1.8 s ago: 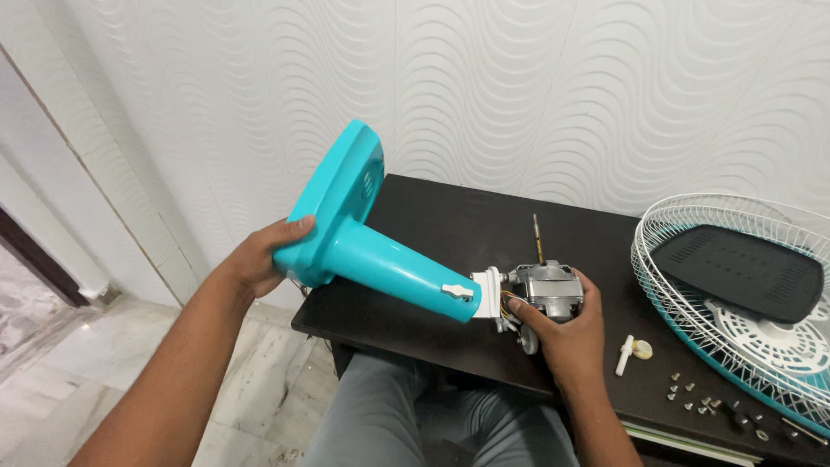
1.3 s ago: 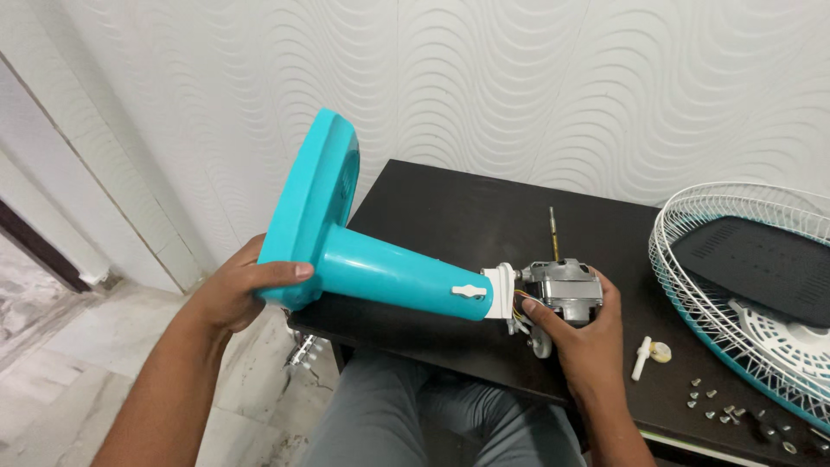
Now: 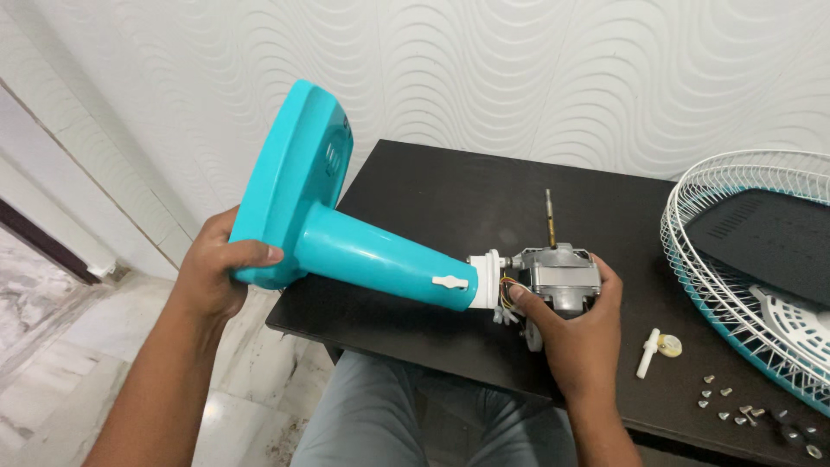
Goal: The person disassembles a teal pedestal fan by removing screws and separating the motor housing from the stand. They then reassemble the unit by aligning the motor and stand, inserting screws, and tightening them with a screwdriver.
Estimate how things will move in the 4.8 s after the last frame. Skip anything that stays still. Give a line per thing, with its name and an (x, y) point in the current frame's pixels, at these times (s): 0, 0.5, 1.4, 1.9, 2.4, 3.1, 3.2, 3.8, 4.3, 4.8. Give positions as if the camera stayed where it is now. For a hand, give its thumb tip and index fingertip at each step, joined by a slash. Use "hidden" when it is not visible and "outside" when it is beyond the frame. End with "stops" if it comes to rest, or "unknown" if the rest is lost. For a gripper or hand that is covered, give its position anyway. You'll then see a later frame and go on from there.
teal fan stand with attached motor: (379, 258) (384, 263) (395, 257) (374, 240) (373, 246) (352, 230) (353, 225) (339, 244) (334, 237) (344, 250)
left hand: (265, 256)/(288, 222) (263, 282)/(294, 230) (392, 292)/(380, 212) (440, 299)/(454, 256) (444, 297)/(447, 244) (428, 247)/(426, 253) (427, 239)/(426, 250) (419, 236)/(434, 210) (377, 266)/(384, 207) (370, 289)/(387, 230)
right hand: (515, 291)/(586, 260) (518, 293)/(595, 265) (516, 301)/(590, 269) (523, 319)/(589, 259) (523, 307)/(570, 259) (513, 215)/(594, 204) (511, 210)/(595, 199) (471, 187)/(545, 176) (471, 181)/(535, 201) (484, 214)/(534, 247)

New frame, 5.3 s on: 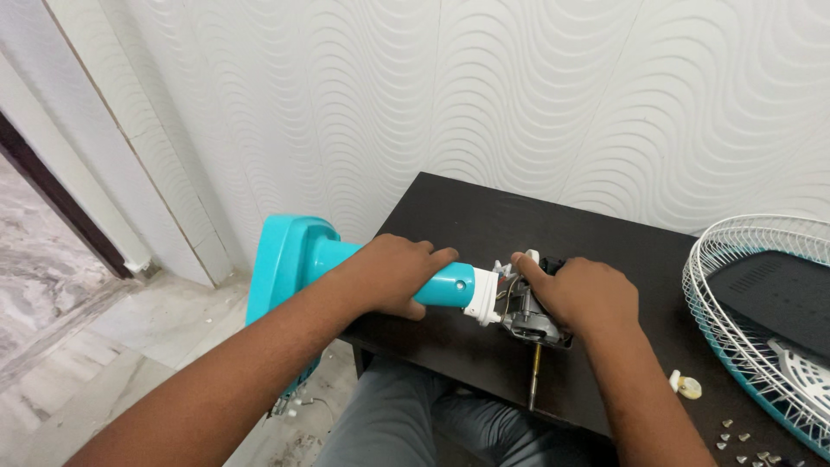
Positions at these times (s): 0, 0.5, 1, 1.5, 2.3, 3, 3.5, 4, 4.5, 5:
teal fan stand with attached motor: (389, 275) (390, 268) (384, 267) (380, 264) (379, 267) (393, 255) (384, 228) (395, 184) (462, 214) (462, 231)
left hand: (414, 314)/(450, 256) (412, 307)/(454, 252) (414, 304)/(444, 246) (420, 303)/(431, 251) (420, 293)/(428, 262) (430, 294)/(448, 257) (422, 285)/(449, 230) (431, 217)/(474, 188) (505, 248)/(531, 225) (506, 255)/(527, 235)
right hand: (515, 261)/(562, 298) (505, 342)/(571, 272) (507, 352)/(564, 282) (493, 358)/(566, 300) (493, 363)/(565, 304) (524, 341)/(564, 271) (499, 315)/(555, 252) (514, 283)/(623, 203) (581, 298)/(691, 222) (580, 302)/(685, 240)

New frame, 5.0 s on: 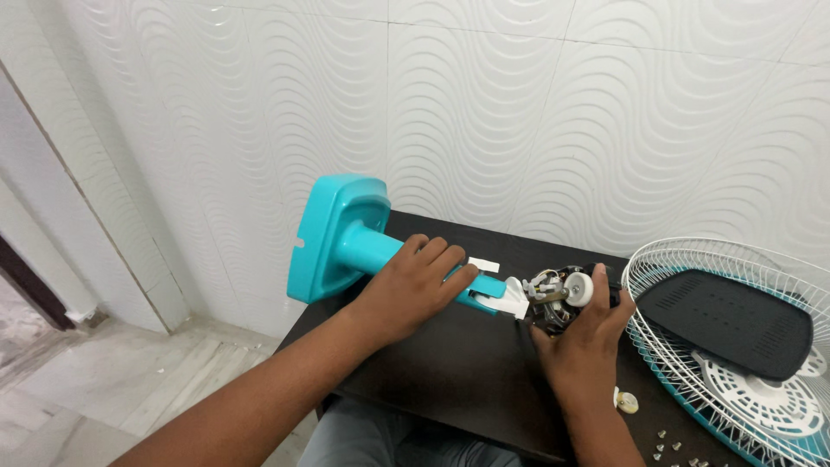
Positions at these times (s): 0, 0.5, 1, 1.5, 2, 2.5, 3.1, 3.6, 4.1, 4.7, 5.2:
teal fan stand with attached motor: (412, 266) (408, 279) (409, 292) (407, 295) (413, 275) (416, 266) (408, 285) (409, 319) stops
left hand: (453, 287)/(470, 267) (431, 317)/(442, 283) (427, 322)/(442, 297) (425, 328)/(441, 299) (436, 311)/(433, 302) (435, 312)/(444, 281) (427, 336)/(428, 292) (429, 333)/(439, 317) (433, 340)/(447, 304) (440, 335)/(451, 304) (441, 333)/(451, 298)
right hand: (526, 327)/(606, 267) (529, 335)/(575, 280) (528, 343)/(566, 296) (515, 350)/(553, 297) (500, 267)/(508, 283) (468, 256)/(503, 278) (450, 265)/(480, 284) (458, 300)/(492, 316) (468, 316)/(485, 353) (466, 341)/(486, 335) (483, 323)/(464, 360)

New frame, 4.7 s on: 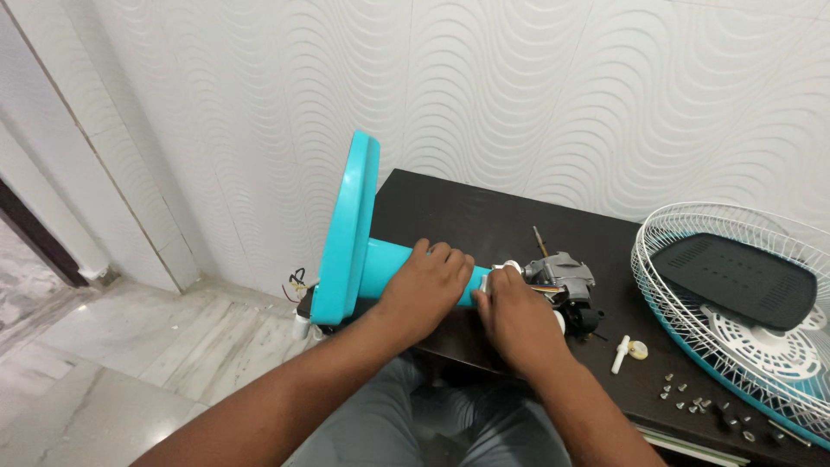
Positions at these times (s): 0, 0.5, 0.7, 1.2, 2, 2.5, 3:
right hand: (474, 294)/(494, 289) (490, 279)/(471, 313) (486, 275)/(479, 290) (470, 289)/(488, 302) (475, 305)/(480, 299) (468, 298)/(476, 297) (467, 285)/(479, 293)

